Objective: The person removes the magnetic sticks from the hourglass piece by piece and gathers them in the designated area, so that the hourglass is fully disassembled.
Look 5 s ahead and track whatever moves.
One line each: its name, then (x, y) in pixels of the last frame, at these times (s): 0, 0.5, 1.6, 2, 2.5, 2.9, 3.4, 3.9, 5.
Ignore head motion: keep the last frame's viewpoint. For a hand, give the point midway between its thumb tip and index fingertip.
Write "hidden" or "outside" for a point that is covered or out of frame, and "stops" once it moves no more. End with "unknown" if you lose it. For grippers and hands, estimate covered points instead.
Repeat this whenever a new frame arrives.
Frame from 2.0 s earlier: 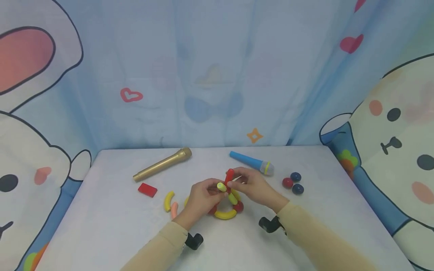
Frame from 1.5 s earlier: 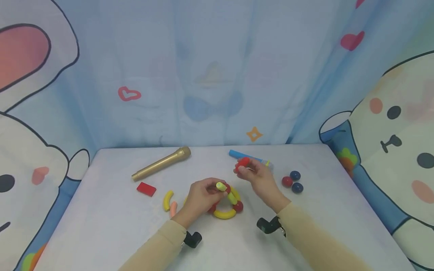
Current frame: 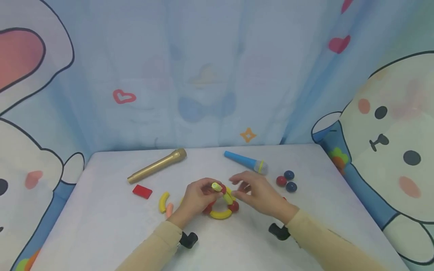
lime green magnetic stick: (217, 187) (225, 180) (292, 203) stops
right hand: (245, 186) (234, 181) (303, 205) (300, 197) (230, 188) stops

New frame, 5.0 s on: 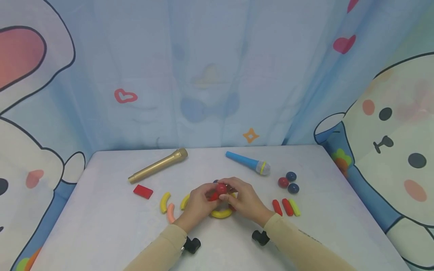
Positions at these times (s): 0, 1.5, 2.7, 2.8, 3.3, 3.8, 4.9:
red magnetic ball: (222, 188) (228, 178) (302, 184) stops
right hand: (231, 189) (239, 179) (311, 184) (312, 183) (314, 183) (314, 184) (300, 176)

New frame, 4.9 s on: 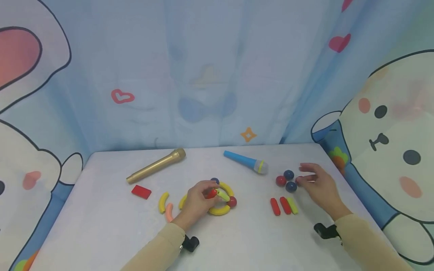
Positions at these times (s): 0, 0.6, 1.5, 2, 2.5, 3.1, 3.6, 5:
lime green magnetic stick: (223, 195) (222, 193) (275, 183) (299, 203) stops
lime green magnetic stick: hidden hidden hidden hidden hidden hidden (215, 190) (224, 186)
red magnetic ball: (232, 202) (232, 202) (232, 202) (232, 202) (232, 202) (232, 202) (232, 202) (222, 216)
yellow curved magnetic stick: (219, 212) (219, 212) (219, 212) (219, 212) (219, 212) (219, 212) (219, 212) (208, 214)
yellow curved magnetic stick: (227, 188) (227, 188) (227, 188) (227, 188) (227, 188) (227, 188) (227, 188) (231, 208)
left hand: (232, 190) (231, 189) (230, 189) (230, 188) (230, 189) (228, 189) (228, 189) (223, 189)
right hand: (298, 174) (235, 195) (284, 186) (312, 206) (302, 191) (229, 182) (227, 183) (235, 187)

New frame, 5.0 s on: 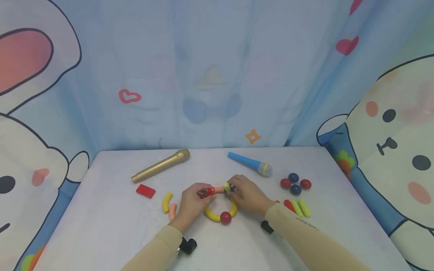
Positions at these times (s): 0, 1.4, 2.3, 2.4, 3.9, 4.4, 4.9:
lime green magnetic stick: (227, 187) (314, 203) (314, 206) stops
red magnetic stick: (210, 191) (210, 191) (210, 191) (210, 191) hidden (320, 206) (321, 207)
right hand: (238, 189) (325, 206) unknown

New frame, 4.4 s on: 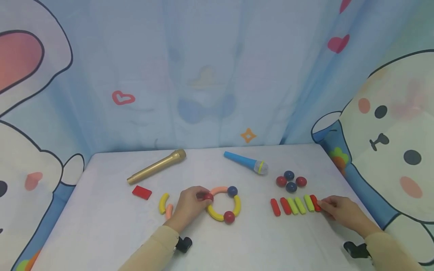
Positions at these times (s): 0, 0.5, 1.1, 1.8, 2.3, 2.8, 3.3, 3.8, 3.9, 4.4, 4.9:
red magnetic ball: (229, 217) (229, 217) (231, 219) (232, 217) (235, 212) (262, 187) stops
red magnetic ball: (208, 198) (208, 198) (209, 199) (210, 200) hidden hidden hidden (208, 204) (209, 203) (209, 202) (212, 207)
yellow curved magnetic stick: (214, 215) (214, 215) (217, 218) (218, 217) (216, 216) (216, 214) (216, 214) (219, 214) (220, 215) (220, 215) (225, 213)
left hand: (223, 195) (223, 196) (227, 204) (228, 213) (227, 209) (226, 205) (225, 204) (226, 203) (225, 202) (223, 200) (227, 204)
right hand: (328, 202) (316, 190) (241, 216) (238, 218) (242, 211) (269, 189) (274, 184) unknown

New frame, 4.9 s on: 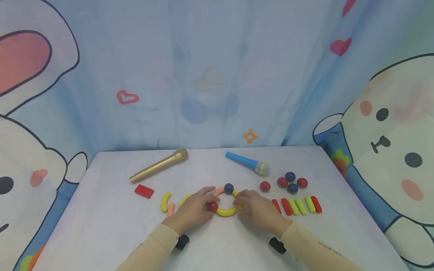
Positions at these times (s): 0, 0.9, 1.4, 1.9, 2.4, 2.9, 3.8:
blue magnetic ball: (229, 188) (231, 191) (238, 198) (237, 201) hidden hidden hidden
yellow curved magnetic stick: (227, 212) (223, 215) (220, 215) (214, 216) (208, 217) (205, 207) (180, 212)
yellow curved magnetic stick: (238, 199) (241, 204) (235, 217) stops
left hand: (228, 204) (227, 204) (225, 197) (221, 199) (220, 207) (219, 204) (196, 198)
right hand: (246, 208) (245, 191) (246, 198) (243, 199) (234, 195) (224, 200) (225, 197)

